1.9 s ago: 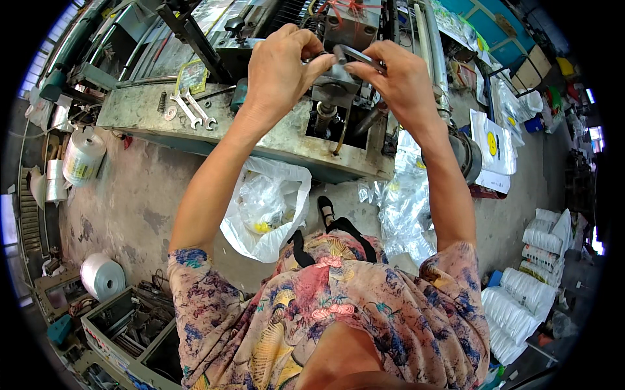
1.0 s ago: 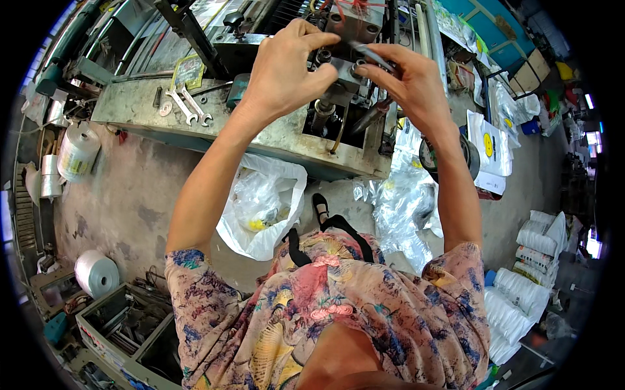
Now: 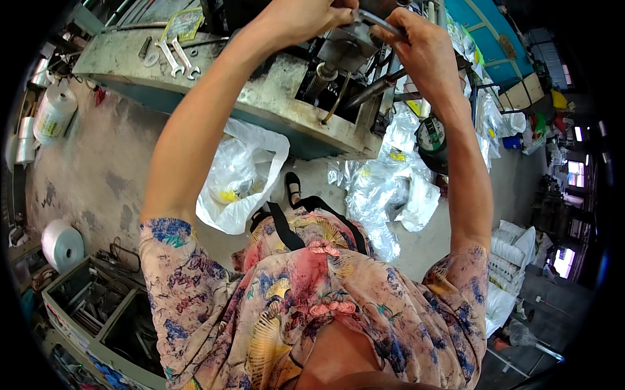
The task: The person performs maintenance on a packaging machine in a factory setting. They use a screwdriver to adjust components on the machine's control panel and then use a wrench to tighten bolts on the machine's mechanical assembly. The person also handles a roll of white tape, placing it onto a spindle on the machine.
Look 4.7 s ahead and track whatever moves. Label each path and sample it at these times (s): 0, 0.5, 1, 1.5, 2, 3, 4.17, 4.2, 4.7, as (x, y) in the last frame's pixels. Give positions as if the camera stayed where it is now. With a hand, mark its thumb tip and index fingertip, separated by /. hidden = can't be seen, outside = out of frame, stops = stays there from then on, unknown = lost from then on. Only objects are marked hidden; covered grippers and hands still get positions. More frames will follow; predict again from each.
large L-shaped hex key: (383, 23) (388, 31) (382, 20) (379, 27) (397, 29) (403, 13) (400, 86) (400, 89) (403, 16)
left hand: (346, 14)/(346, 10) (356, 15)/(333, 7) (347, 10)/(340, 8) (357, 13)/(339, 10) (356, 16)/(342, 5) (272, 96)/(270, 83) (232, 128)/(243, 121) (236, 127)/(246, 120) (232, 131)/(241, 127)
right hand: (379, 29)/(388, 25) (378, 32)/(394, 31) (373, 24)/(389, 32) (374, 36)/(376, 22) (389, 33)/(390, 15) (414, 24)/(412, 12) (408, 41)/(394, 42) (409, 42)/(394, 42) (414, 27)/(405, 40)

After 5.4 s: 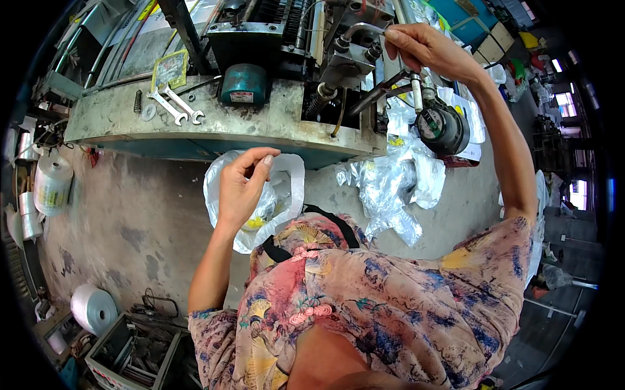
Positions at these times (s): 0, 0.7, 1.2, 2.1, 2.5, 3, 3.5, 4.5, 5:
large L-shaped hex key: (377, 30) (383, 43) (380, 48) (374, 54) (418, 50) (407, 45) (406, 46) (388, 123) (379, 154)
left hand: (269, 159)/(276, 155) (264, 167)/(272, 164) (267, 151)/(274, 149) (305, 155)/(310, 154) (296, 158)/(302, 157) (300, 161)/(305, 159) (303, 167)/(309, 165) (274, 184)/(282, 182) (287, 201)/(294, 199)
right hand: (389, 37)/(397, 58) (387, 47)/(385, 72) (395, 51)/(394, 75) (379, 58)/(363, 68) (427, 62)/(417, 64) (418, 53)/(412, 49) (417, 58)/(416, 54) (485, 50)/(470, 56) (385, 156)/(377, 145)

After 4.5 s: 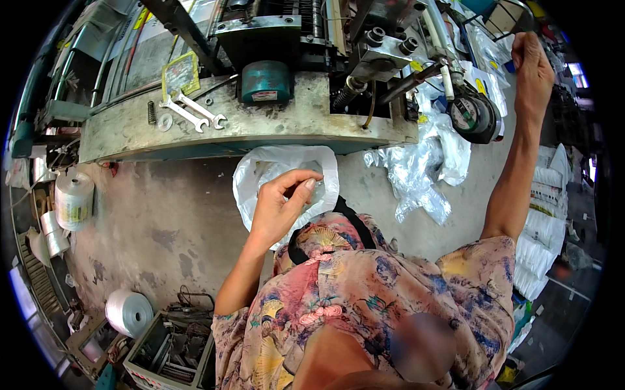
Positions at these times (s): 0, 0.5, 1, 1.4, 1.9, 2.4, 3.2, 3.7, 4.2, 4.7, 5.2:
large L-shaped hex key: (421, 114) (413, 144) (397, 134) (388, 144) (398, 147) (417, 159) (455, 131) (448, 42) outside outside outside
left hand: (311, 187)/(318, 183) (326, 201)/(331, 197) (386, 169)/(386, 160) (362, 147)/(357, 138) (363, 162)/(361, 154) (380, 158)/(375, 149) (416, 173)/(412, 172) (399, 180)/(400, 180) (424, 142)/(422, 144) (420, 24)/(411, 30) (377, 69)/(376, 90)
right hand: (514, 38)/(498, 42) (418, 146)/(410, 135) (404, 131)/(397, 120) (398, 146)/(390, 136) (402, 151)/(393, 149) (423, 163)/(418, 162) (461, 134)/(458, 138) (450, 49)/(444, 51) outside outside outside

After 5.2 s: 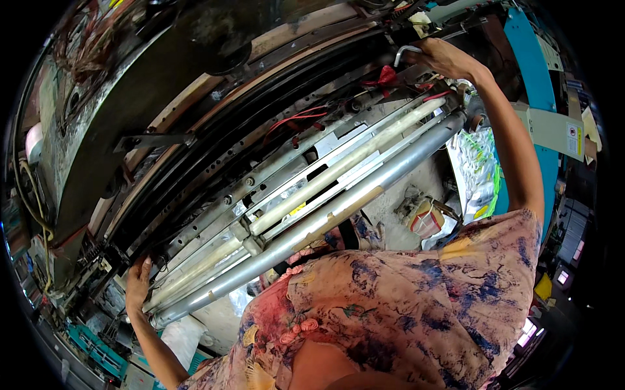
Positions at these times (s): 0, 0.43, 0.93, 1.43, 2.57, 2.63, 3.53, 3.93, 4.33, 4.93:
large L-shaped hex key: (409, 49) (393, 56) (396, 60) (399, 64) (406, 15) (405, 17) hidden hidden hidden (77, 308)
long perforated metal bar with red wires: (269, 171) (266, 175) (266, 176) (256, 172) (253, 127) (253, 124) (155, 150) (157, 156) (124, 180) (124, 180)
left hand: (148, 261)/(148, 265) (152, 260)/(150, 261) (157, 252)/(157, 250) (128, 249)/(136, 259) (102, 255)/(111, 260) (100, 254)/(105, 259) (71, 235)/(83, 247) (81, 231)/(92, 238) (105, 288)/(91, 278) (118, 374)/(114, 370)
right hand: (408, 55)/(420, 59) (397, 61)/(403, 60) (386, 83)/(389, 80) (407, 69)/(409, 64) (416, 22)/(426, 24) (413, 23)/(423, 25) (464, 27)/(448, 19) (484, 49)/(448, 42) (356, 24)/(321, 48) (73, 309)/(73, 304)

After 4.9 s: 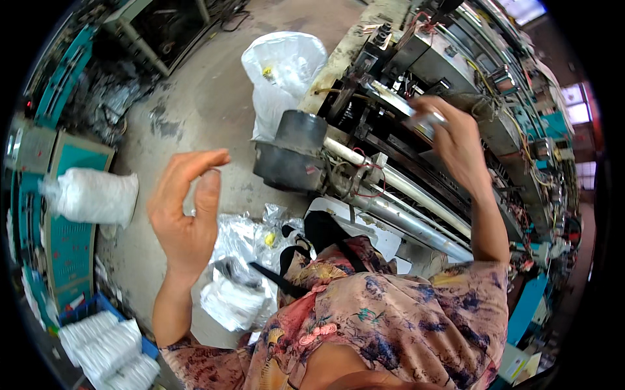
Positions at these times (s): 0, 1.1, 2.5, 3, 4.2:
large L-shaped hex key: (430, 117) (381, 89) (379, 48) (404, 31) (404, 22)
dark coil spring: hidden outside (408, 32) (396, 15) hidden
left hand: (217, 170)/(222, 156) (411, 35)/(408, 30) (401, 37)/(405, 31) (388, 15)/(389, 19) (357, 36)/(369, 38)
right hand: (433, 112)/(418, 102) (391, 79)/(399, 85) (376, 46)/(386, 42) (398, 30)/(402, 30) (423, 177)/(443, 198)

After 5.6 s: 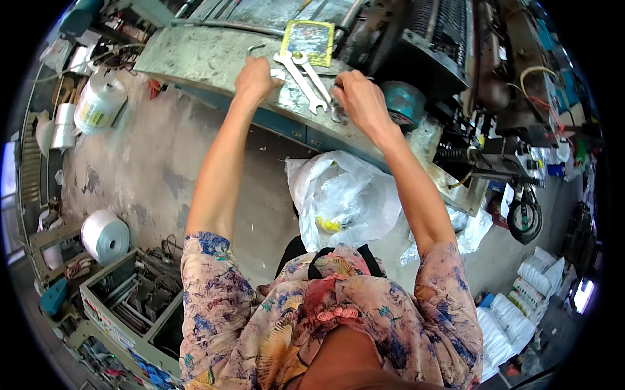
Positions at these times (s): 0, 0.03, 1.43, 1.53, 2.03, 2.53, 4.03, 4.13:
large flat metal washer: (277, 75) (269, 78) (552, 172) (553, 170) (545, 174) (542, 176) (530, 174) (529, 174)
left hand: (276, 84)/(261, 72) (274, 87)/(259, 73) (521, 175)/(532, 155) (520, 173)/(534, 156) (521, 182)/(529, 149) (542, 194)/(539, 149) (527, 182)/(532, 161) (526, 181)/(531, 160)
right hand: (337, 97)/(339, 92) (338, 109)/(340, 102) (558, 176)/(550, 178) (558, 175)/(550, 176) (550, 173)/(541, 177) (546, 175)/(539, 181) (538, 177)/(534, 185) (536, 177)/(532, 184)

